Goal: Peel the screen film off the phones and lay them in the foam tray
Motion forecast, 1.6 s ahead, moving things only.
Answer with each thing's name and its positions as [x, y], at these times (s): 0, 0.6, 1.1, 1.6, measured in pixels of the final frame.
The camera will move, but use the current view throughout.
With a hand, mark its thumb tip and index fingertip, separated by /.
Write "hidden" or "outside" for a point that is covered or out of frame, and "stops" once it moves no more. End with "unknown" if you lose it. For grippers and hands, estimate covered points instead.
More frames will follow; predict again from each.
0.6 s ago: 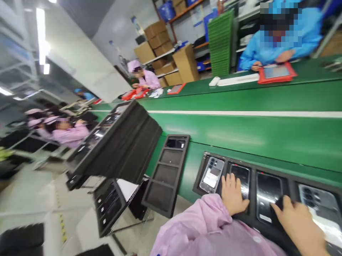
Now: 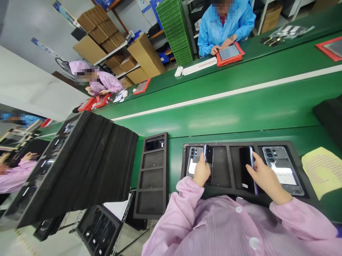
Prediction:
smartphone with white label: [208, 161] [219, 165] stops
black foam tray: [238, 171] [238, 171] [232, 167] [231, 165]
left hand: [210, 167]/[206, 153] [204, 168]/[203, 161] [187, 168]/[185, 169] [187, 169]/[186, 170]
right hand: [248, 164]/[250, 155] [271, 172]/[266, 167] [297, 181]/[294, 174] [308, 182]/[304, 179]

